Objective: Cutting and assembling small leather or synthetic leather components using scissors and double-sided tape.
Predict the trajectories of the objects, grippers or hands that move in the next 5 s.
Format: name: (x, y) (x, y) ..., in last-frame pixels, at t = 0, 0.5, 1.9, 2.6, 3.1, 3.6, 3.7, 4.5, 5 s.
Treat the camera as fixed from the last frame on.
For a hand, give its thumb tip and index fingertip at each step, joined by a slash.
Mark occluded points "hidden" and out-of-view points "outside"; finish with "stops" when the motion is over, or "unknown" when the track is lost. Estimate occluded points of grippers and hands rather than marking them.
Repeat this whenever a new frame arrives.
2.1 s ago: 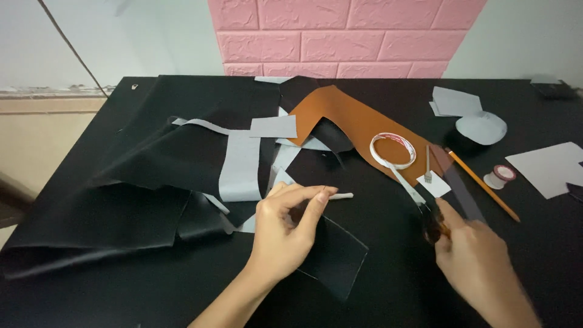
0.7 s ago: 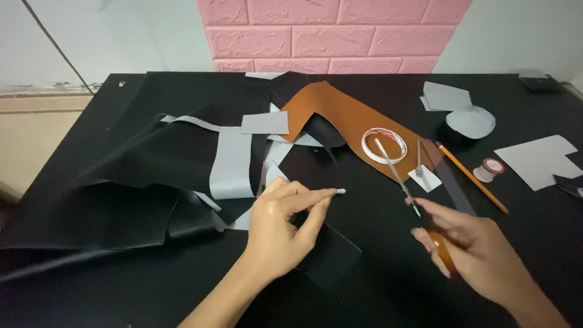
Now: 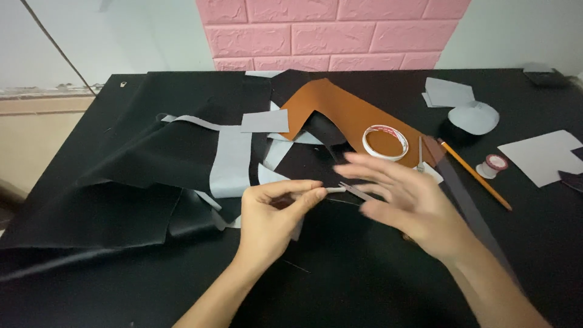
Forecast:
black leather piece with grey backing: (326, 228) (328, 222) (379, 181) (347, 219) (335, 233) (334, 199) stops
thin metal sewing needle: (296, 266) (296, 266) (296, 266) (315, 230) (329, 203) (340, 204) (342, 203) (345, 204) (348, 206)
left hand: (322, 193)/(322, 184) (325, 195)/(329, 187) (311, 258)/(313, 262) (313, 258)/(312, 252) (324, 212)/(334, 195) (335, 213)/(343, 210) (333, 213)/(343, 203) (335, 215)/(342, 204) (336, 218)/(344, 206)
right hand: (362, 208)/(347, 156) (335, 196)/(325, 195) (374, 175)/(372, 182) (343, 206)/(336, 213) (340, 217)/(342, 237) (353, 213)/(353, 231) (357, 211)/(357, 229) stops

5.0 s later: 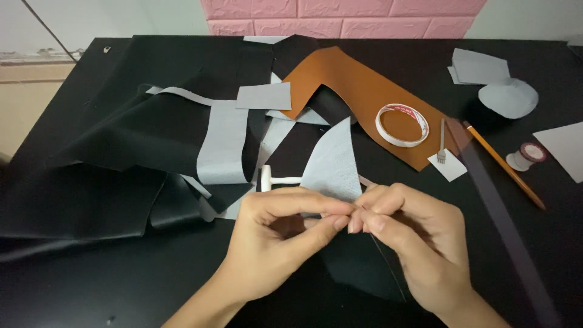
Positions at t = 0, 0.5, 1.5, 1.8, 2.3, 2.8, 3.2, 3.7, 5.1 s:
right hand: (371, 215)/(363, 236) (371, 216)/(362, 235) (373, 212)/(362, 232) (371, 212)/(361, 232) (370, 214)/(360, 231) (373, 211)/(360, 228) (372, 212)/(356, 225) (371, 213)/(357, 226) (372, 215)/(364, 232)

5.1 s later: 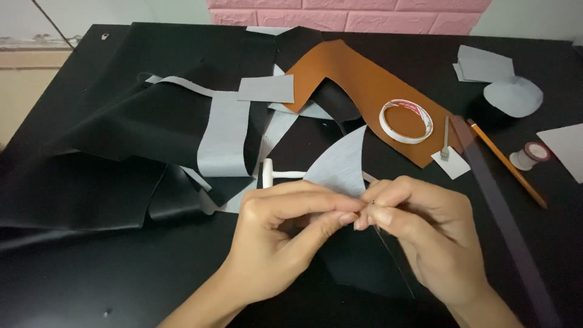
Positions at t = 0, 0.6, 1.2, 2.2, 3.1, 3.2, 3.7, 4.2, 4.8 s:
left hand: (353, 215)/(362, 206) (352, 215)/(363, 206) (350, 214)/(362, 208) (347, 213)/(357, 207) (357, 221)/(368, 205) (357, 225)/(368, 208) (354, 223)/(361, 205) (344, 214)/(351, 214) (356, 221)/(366, 210)
right hand: (377, 211)/(369, 229) (381, 212)/(376, 229) (376, 212)/(363, 225) (368, 218)/(358, 227) (381, 213)/(368, 232) (379, 215)/(369, 237) (385, 214)/(375, 243) (382, 215)/(377, 245) (381, 216)/(381, 246)

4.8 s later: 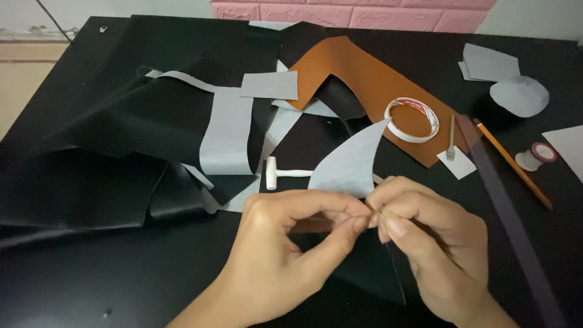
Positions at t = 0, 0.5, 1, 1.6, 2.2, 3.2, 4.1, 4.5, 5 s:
right hand: (390, 216)/(390, 247) (392, 214)/(389, 244) (394, 213)/(388, 243) (394, 210)/(387, 242) (395, 210)/(388, 241) (398, 213)/(391, 240) (395, 213)/(382, 234) (395, 211)/(385, 233) (390, 209)/(378, 228)

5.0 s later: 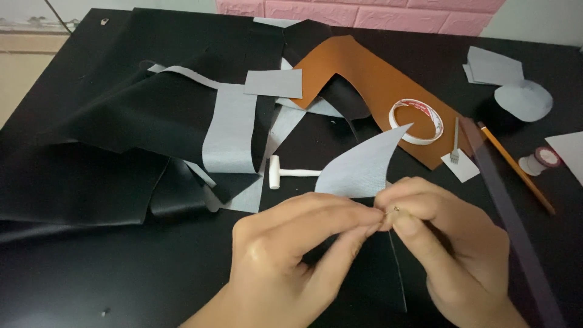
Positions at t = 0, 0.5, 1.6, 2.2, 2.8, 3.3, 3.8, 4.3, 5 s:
black leather piece with grey backing: (364, 191) (363, 194) (368, 190) (361, 189) (361, 189) (361, 189) (357, 187) stops
thin metal sewing needle: (391, 212) (394, 216) (389, 214) (379, 204) (377, 202) (375, 201) (369, 198) stops
left hand: (373, 224)/(382, 212) (372, 224)/(380, 216) (365, 221)/(380, 214) (350, 217)/(369, 203) (348, 215)/(369, 200) (346, 211)/(370, 199) (347, 211)/(361, 196) (351, 215)/(361, 199) (352, 211)/(358, 198)
right hand: (398, 212)/(385, 231) (397, 215)/(381, 230) (394, 209)/(381, 221) (389, 205)/(370, 210) (384, 207)/(364, 213) (385, 205)/(367, 213) (378, 202)/(361, 207) (376, 200)/(357, 197) (388, 192)/(356, 191)

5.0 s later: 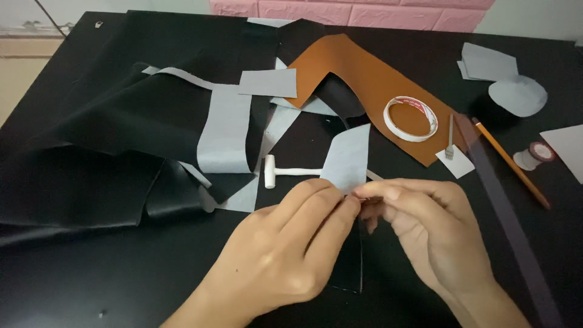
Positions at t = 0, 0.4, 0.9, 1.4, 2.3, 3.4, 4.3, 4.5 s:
black leather piece with grey backing: (350, 189) (349, 189) (348, 189) (349, 184) (349, 189) (361, 175) (361, 176) (354, 173)
thin metal sewing needle: (361, 199) (360, 199) (359, 197) (360, 190) (348, 197) (369, 177) (369, 191) (364, 192)
left hand: (347, 211)/(352, 198) (350, 214)/(353, 204) (344, 210)/(350, 200) (327, 200)/(351, 186) (337, 191)/(353, 173) (332, 190)/(350, 175) (340, 195)/(337, 201) (338, 196)/(339, 209)
right hand: (384, 191)/(352, 190) (368, 203)/(353, 195) (371, 198)/(352, 193) (374, 194)/(357, 194) (360, 207)/(350, 191) (382, 192)/(375, 195) (376, 210)/(384, 234) (371, 213)/(385, 238)

